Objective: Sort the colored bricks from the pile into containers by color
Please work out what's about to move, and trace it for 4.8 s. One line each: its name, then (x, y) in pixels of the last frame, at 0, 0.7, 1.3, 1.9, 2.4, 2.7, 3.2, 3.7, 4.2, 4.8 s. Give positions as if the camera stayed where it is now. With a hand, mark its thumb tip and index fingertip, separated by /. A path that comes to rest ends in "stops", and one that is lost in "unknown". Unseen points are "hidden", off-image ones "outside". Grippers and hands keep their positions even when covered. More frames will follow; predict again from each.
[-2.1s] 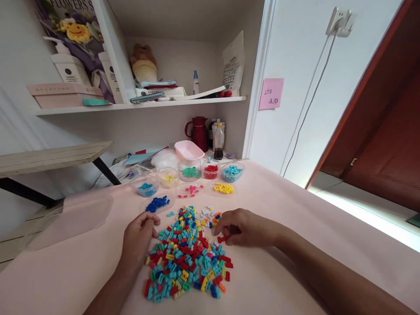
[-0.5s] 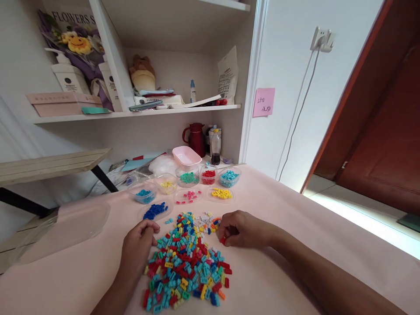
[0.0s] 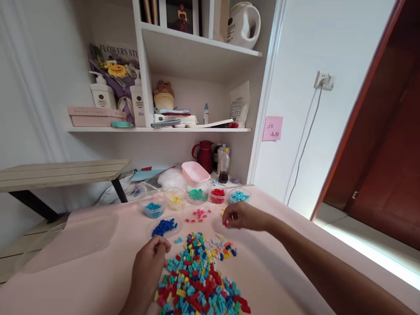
red brick: hidden hidden hidden hidden hidden hidden (239, 267) (240, 269) (241, 264) (248, 262)
left hand: (164, 249)/(168, 251) (161, 248)/(166, 249) (159, 244)/(163, 242) (160, 245)/(164, 244) (158, 244)/(162, 247) (159, 244)/(162, 246) (163, 243)/(164, 245) stops
right hand: (231, 228)/(225, 227) (229, 206)/(226, 211) (243, 277)/(234, 272) (250, 287)/(232, 284) outside (245, 236)/(240, 242) (249, 268)/(238, 262) (250, 276)/(241, 266) (251, 271)/(245, 264) (258, 272)/(252, 264)

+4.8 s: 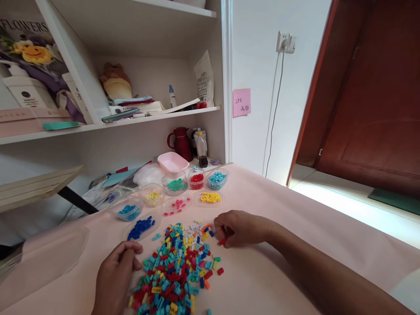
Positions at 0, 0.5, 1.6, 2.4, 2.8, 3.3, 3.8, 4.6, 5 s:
red brick: hidden hidden (213, 239) (213, 239) (213, 239) (213, 239) (216, 239) (215, 238) (217, 231)
right hand: (231, 249)/(226, 243) (236, 244)/(227, 245) (234, 237)/(228, 235) (205, 184)/(206, 184) (203, 176)/(202, 178) (220, 231)/(215, 232) (221, 237)/(213, 239) (225, 242)/(220, 241) (222, 235)/(220, 231)

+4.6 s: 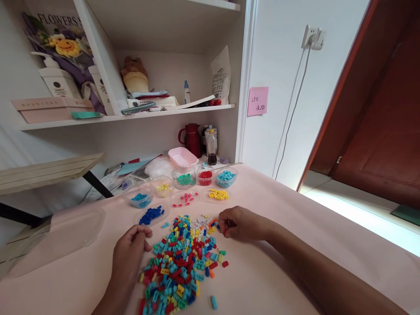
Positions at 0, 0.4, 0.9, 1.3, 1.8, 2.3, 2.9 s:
red brick: (222, 231) (225, 225) (224, 203) (233, 191) (222, 196) hidden hidden
right hand: (231, 237)/(226, 235) (229, 229)/(226, 226) (225, 204)/(226, 203) (232, 191)/(233, 190) (222, 197)/(225, 197) (210, 171)/(211, 169) (217, 210)/(212, 212)

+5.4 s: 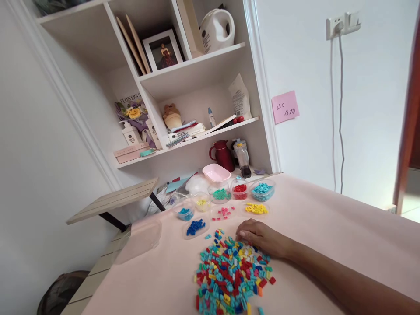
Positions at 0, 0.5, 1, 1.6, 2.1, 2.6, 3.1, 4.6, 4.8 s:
red brick: hidden hidden hidden hidden hidden (219, 245) (228, 223) hidden hidden
right hand: (241, 232)/(237, 242) (242, 233)/(239, 243) (246, 227)/(241, 237) (251, 232)/(245, 234) (241, 232)/(239, 236) (224, 246)/(221, 246) (229, 224)/(228, 220) (241, 178)/(241, 176) (244, 178)/(243, 178)

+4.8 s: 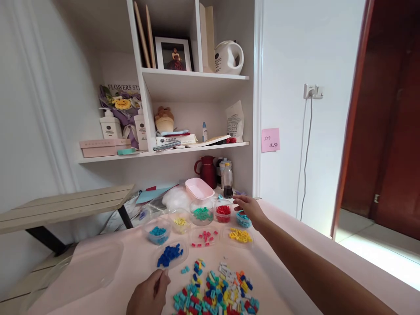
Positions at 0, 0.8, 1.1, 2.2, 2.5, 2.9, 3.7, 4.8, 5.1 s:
red brick: hidden hidden hidden hidden (201, 260) (201, 260) (201, 260) (225, 253) (244, 260)
right hand: (233, 200)/(232, 200) (251, 262)/(244, 264) (239, 263)/(229, 261) (208, 266)/(198, 265) (209, 268)/(203, 274) (210, 266)/(200, 264) (225, 261)/(216, 261) (232, 255)/(227, 256) (254, 266)/(248, 268)

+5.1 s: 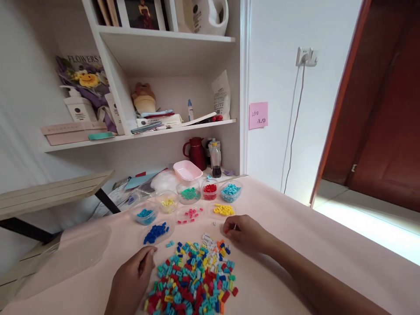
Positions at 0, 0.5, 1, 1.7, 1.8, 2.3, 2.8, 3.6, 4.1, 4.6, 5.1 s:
red brick: (226, 232) (230, 237) (230, 234) (231, 228) (231, 228) (231, 228) (234, 232) (203, 175) hidden hidden hidden
right hand: (232, 237)/(227, 239) (236, 240)/(227, 236) (235, 238)/(232, 239) (239, 227)/(231, 227) (239, 227)/(229, 225) (241, 234)/(229, 230) (242, 237)/(236, 238) (213, 183)/(209, 179) (204, 200)/(203, 202) stops

